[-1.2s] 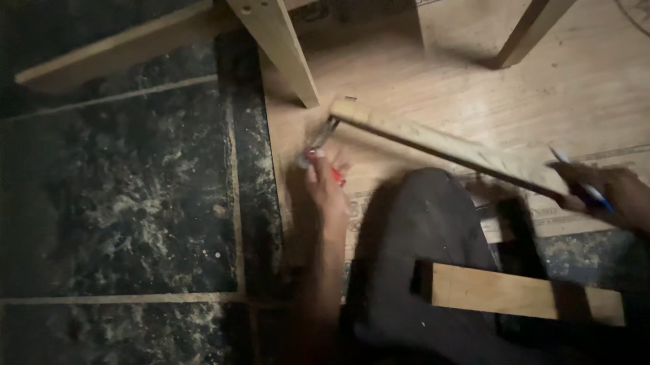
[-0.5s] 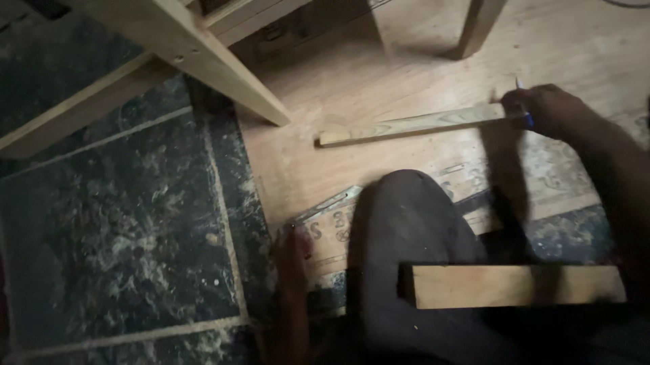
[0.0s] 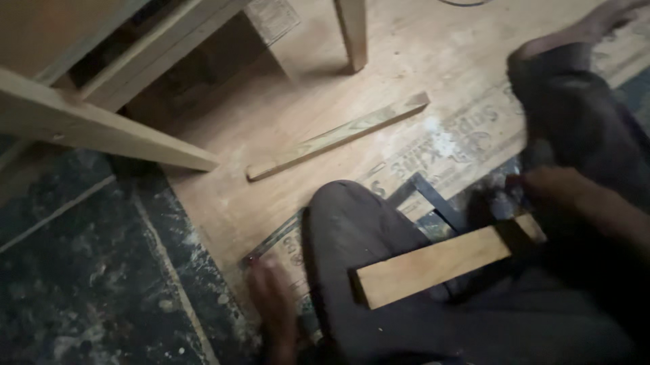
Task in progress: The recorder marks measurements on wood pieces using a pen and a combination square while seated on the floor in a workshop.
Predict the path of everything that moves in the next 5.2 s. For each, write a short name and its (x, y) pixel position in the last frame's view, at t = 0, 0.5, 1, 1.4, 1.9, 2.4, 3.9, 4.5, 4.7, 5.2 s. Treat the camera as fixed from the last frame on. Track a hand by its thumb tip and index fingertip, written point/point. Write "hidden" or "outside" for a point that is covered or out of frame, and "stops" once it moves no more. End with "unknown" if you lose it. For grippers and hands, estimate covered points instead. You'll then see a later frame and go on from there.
pale wood piece with dark grain: (340, 137) (340, 137) (340, 137) (340, 137) (340, 137) (340, 137) (340, 137) (340, 137) (348, 134) (357, 127)
golden tan wood piece: (449, 261) (430, 259) (407, 153) (405, 142) (408, 138) (426, 141) (359, 156) (354, 160) stops
blue and white pen: (457, 154) (490, 202) (533, 121) (533, 139) (540, 139) (556, 144) (453, 132) (450, 111) (440, 106) (484, 117)
left hand: (280, 263)/(285, 259) (368, 266)/(353, 258) (277, 152)/(272, 147) (273, 140)/(276, 137) (276, 153)/(273, 137) (287, 158)/(282, 141) (263, 197)/(258, 191) (251, 172)/(246, 168) (250, 164)/(247, 161) (239, 181)/(228, 160)
right hand: (511, 199)/(502, 185) (499, 229)/(488, 198) (511, 147)/(515, 114) (514, 138)/(514, 119) (517, 139)/(522, 119) (530, 140)/(539, 119) (439, 126)/(440, 120) (441, 111)/(443, 97) (431, 107)/(432, 102) (457, 109)/(458, 102)

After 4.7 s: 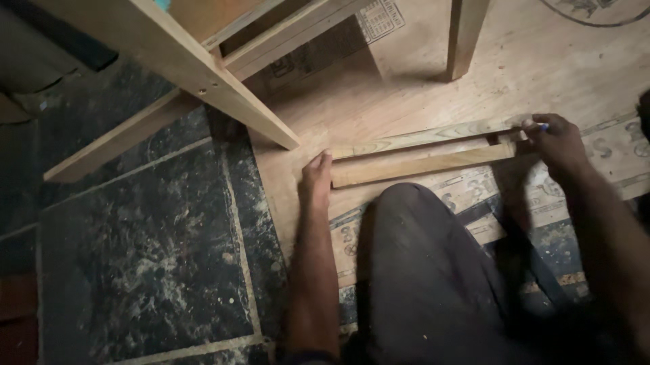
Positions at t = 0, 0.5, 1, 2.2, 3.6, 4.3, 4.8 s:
pale wood piece with dark grain: (430, 137) (443, 128) (440, 135) (430, 148) (427, 146) stops
blue and white pen: (539, 127) (595, 145) (588, 146) (552, 144) (554, 194) (547, 201) (553, 202)
left hand: (328, 151)/(325, 149) (317, 163)/(311, 143) (318, 169)/(310, 160) (326, 173)/(328, 173) (444, 170)/(435, 123) (435, 169)/(430, 135) (433, 170)/(429, 132)
right hand: (528, 126)/(530, 121) (561, 131)/(563, 124) (563, 134)/(563, 129) (530, 139)/(532, 134) (556, 219)/(570, 221) (554, 218)/(569, 217) (559, 226)/(566, 221)

